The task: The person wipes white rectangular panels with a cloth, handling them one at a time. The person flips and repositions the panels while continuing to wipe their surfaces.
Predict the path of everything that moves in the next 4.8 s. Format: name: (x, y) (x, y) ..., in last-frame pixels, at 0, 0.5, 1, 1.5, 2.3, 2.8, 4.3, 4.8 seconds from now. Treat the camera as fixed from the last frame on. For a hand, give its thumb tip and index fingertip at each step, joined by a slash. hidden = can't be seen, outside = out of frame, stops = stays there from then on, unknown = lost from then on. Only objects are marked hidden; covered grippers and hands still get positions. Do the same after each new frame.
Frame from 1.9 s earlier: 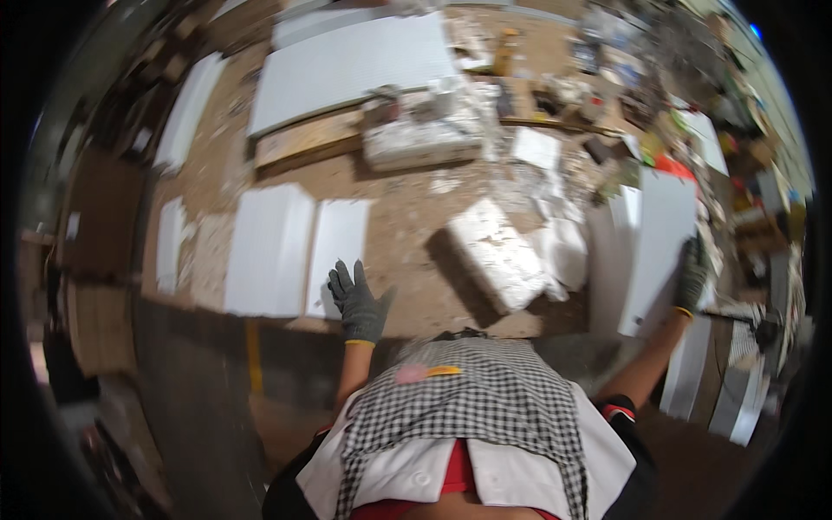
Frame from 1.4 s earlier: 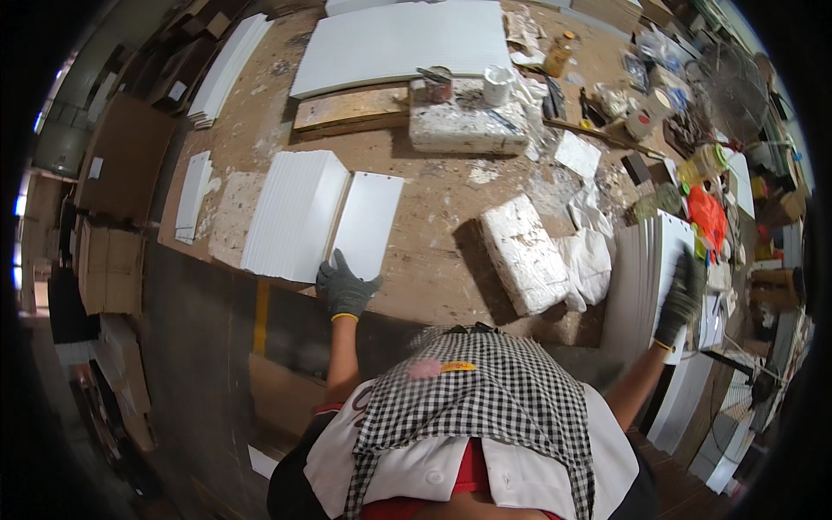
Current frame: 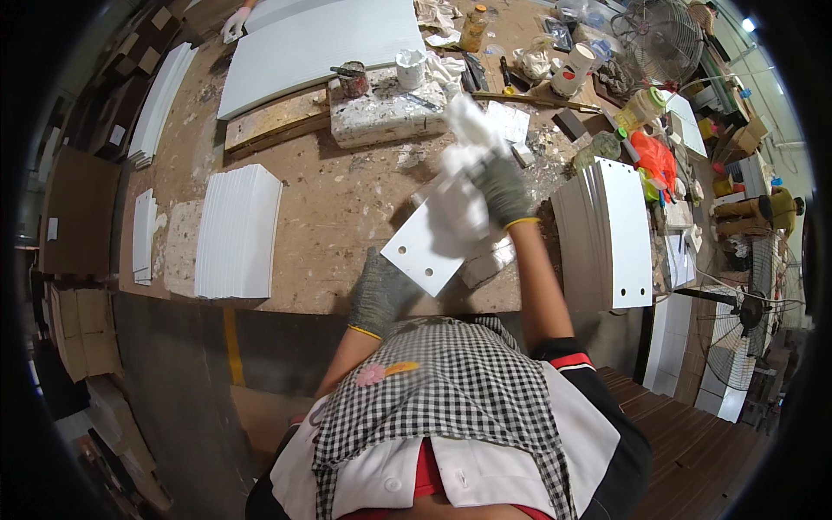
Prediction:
white panel with holes: (445, 231) (449, 220) (449, 239) (432, 218) stops
white wiping cloth: (465, 175) (515, 233) (516, 146) (496, 175) stops
thin metal scraper blade: (422, 101) (422, 101) (422, 101) (422, 101) (457, 160) stops
left hand: (421, 275)/(409, 248) (388, 244)/(406, 243) (422, 274)/(410, 260) (394, 267)/(395, 262) (397, 264)/(392, 264) (396, 263)/(390, 263) stops
right hand: (466, 174)/(481, 161) (533, 237)/(527, 221) (541, 148)/(541, 145) (448, 108)/(453, 111) (467, 176)/(462, 159) stops

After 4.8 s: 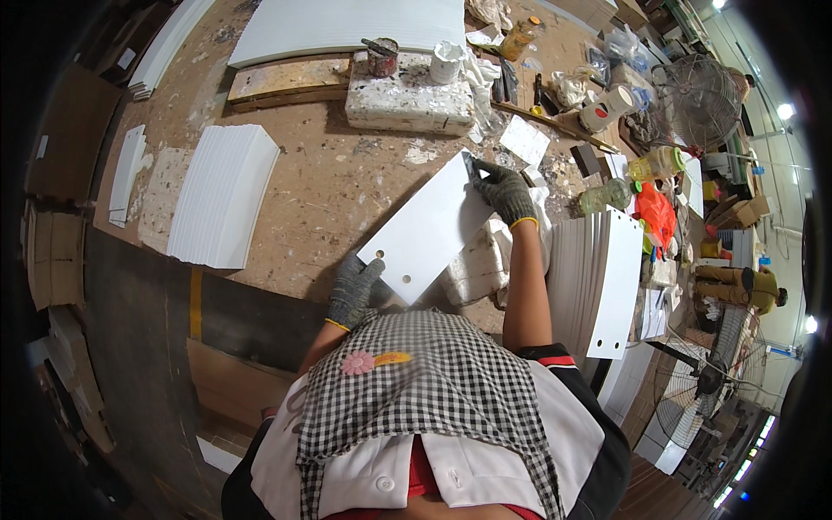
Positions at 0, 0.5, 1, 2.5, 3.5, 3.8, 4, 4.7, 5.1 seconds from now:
thin metal scraper blade: (471, 169) (461, 179) (444, 198) (455, 180) (453, 180) (435, 198) (434, 203) (431, 205) (423, 211)
right hand: (472, 183)/(475, 166) (468, 189)/(466, 175) (458, 208)/(453, 187) (464, 198)/(462, 181) (462, 195)/(459, 178) (451, 211)/(445, 195) (442, 226)/(435, 207) stops

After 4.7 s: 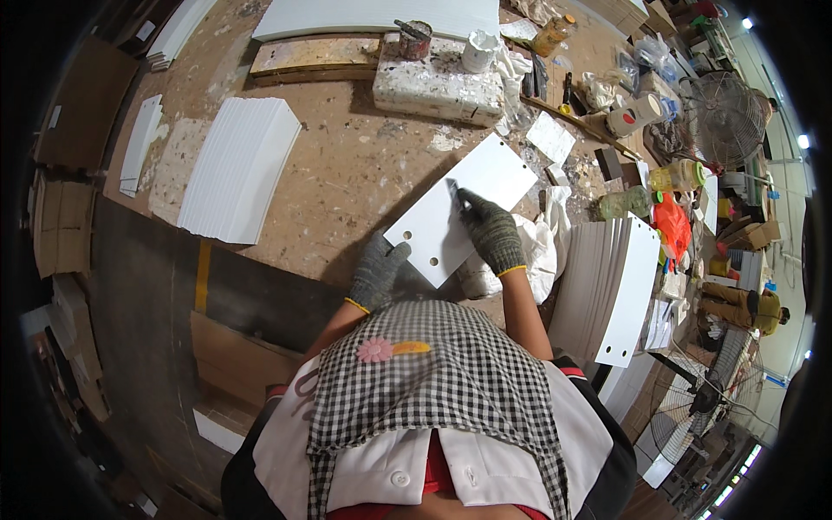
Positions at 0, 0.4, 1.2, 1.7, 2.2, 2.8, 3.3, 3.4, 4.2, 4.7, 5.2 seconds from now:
thin metal scraper blade: (456, 195) (447, 200) (461, 189) (466, 183) (462, 186) (468, 181) (449, 200) (458, 191) (441, 208) stops
right hand: (462, 213)/(459, 196) (464, 212)/(461, 193) (470, 205)/(468, 187) (474, 201)/(472, 182) (473, 203)/(470, 185) (472, 204)/(471, 185) (462, 216)/(461, 198) (463, 212)/(463, 193) (448, 231)/(444, 210) stops

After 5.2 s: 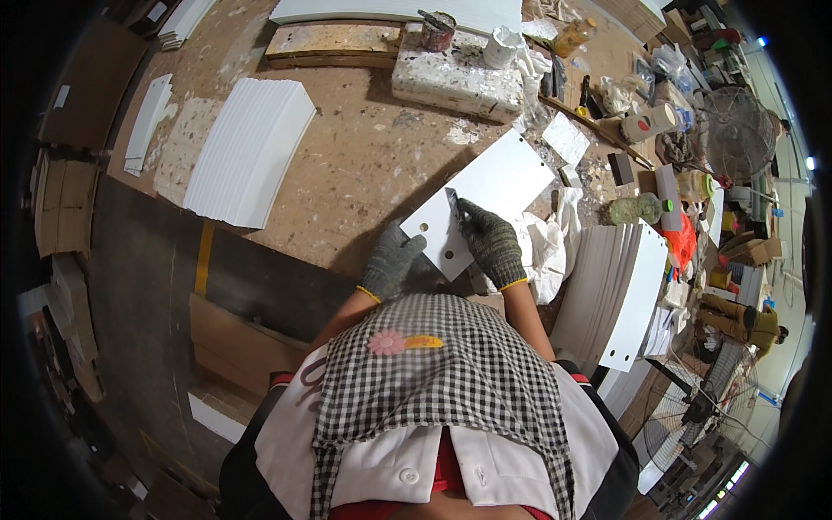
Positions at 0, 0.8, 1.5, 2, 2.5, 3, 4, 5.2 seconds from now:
white panel with holes: (476, 204) (477, 204) (478, 205) (477, 204) (476, 203) (488, 221) (498, 216) (478, 230)
white wiping cloth: (550, 248) (550, 248) (550, 248) (550, 248) (550, 248) (565, 267) (545, 213) (536, 197)
thin metal scraper blade: (454, 204) (447, 210) (448, 209) (476, 136) (497, 81) stops
left hand: (422, 242)/(414, 223) (420, 241)/(416, 227) (420, 240)/(416, 225) (421, 241)/(416, 226) (418, 237)/(417, 222) (424, 243)/(423, 219) (440, 241)/(441, 220) (423, 248)/(434, 234)
right hand: (463, 225)/(462, 204) (457, 229)/(455, 207) (460, 233)/(452, 211) (482, 203)/(468, 181) (527, 101)/(530, 86) (566, 247)/(577, 229) (470, 241)/(488, 212) (526, 186)/(537, 176)

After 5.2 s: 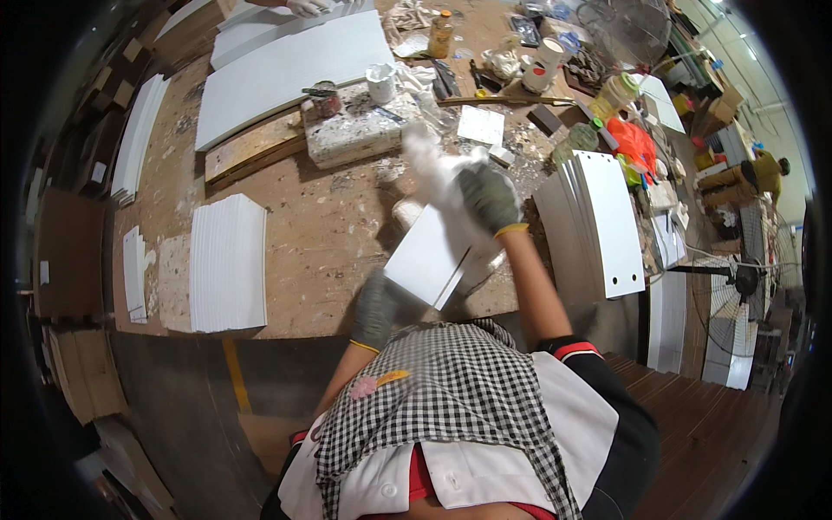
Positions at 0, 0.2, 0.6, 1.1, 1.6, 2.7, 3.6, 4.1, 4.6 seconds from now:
white panel with holes: (438, 243) (447, 228) (440, 224) (436, 231) (471, 229) (617, 224) stops
white panel with holes: hidden hidden hidden hidden hidden (257, 240) (439, 236) (423, 238) (421, 224)
white wiping cloth: (455, 188) (424, 257) (432, 202) (479, 155) (543, 238) (494, 213) (446, 238) (469, 162) (442, 275)
left hand: (400, 280)/(404, 265) (383, 273)/(404, 264) (387, 257)/(402, 254) (397, 266)/(397, 253) (459, 300)/(466, 271) (266, 296)/(253, 282) (409, 271)/(409, 259) (374, 268)/(388, 256) (353, 255)/(376, 248)
right hand: (454, 184)/(462, 171) (409, 297)/(400, 269) (437, 260)/(436, 231) (506, 179)/(512, 177) (493, 237)/(491, 216) (529, 224)/(525, 208) (409, 271)/(395, 241) (461, 158)/(471, 139) (472, 275)/(460, 253)

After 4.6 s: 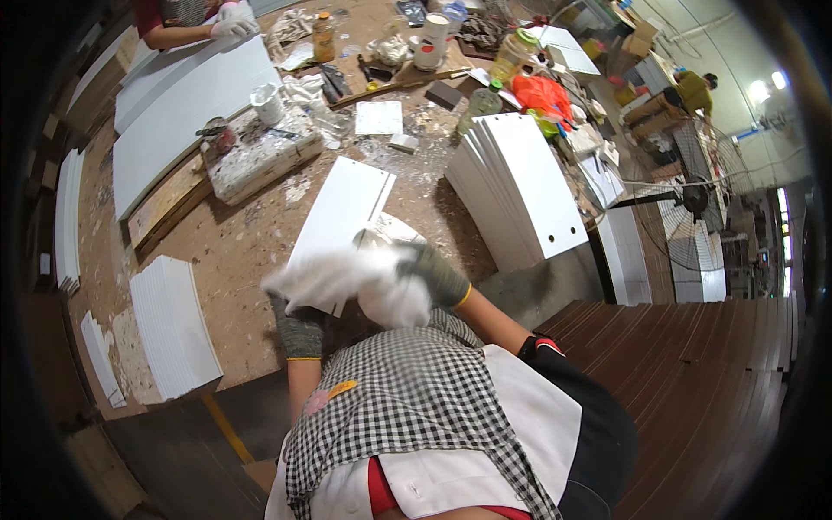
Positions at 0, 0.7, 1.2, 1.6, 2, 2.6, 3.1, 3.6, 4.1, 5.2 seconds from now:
white panel with holes: (338, 234) (358, 234) (358, 238) (361, 231) (357, 237) (367, 237) (342, 231) (546, 176) stops
white panel with holes: hidden hidden hidden hidden hidden hidden hidden hidden (189, 311) (242, 276)
white wiping cloth: (361, 282) (450, 163) (335, 171) (318, 232) (385, 212) (384, 158) (423, 195) (423, 195) (423, 195) (434, 186)
left hand: (280, 284)/(301, 270) (354, 301)/(355, 278) (367, 303)/(371, 286) (334, 302)/(344, 292) (329, 283)/(334, 276) (347, 295)/(339, 279) (319, 285)/(316, 280) (251, 320)/(216, 299) (205, 346)/(181, 333) (225, 328)/(222, 317)
right hand: (395, 273)/(378, 253) (455, 139)/(452, 133) (348, 162)/(350, 149) (333, 272)/(327, 242) (424, 224)/(420, 206) (410, 137)/(412, 134) (393, 243)/(395, 234) (581, 168)/(582, 155) (548, 167)/(553, 157) (454, 184)/(450, 171)

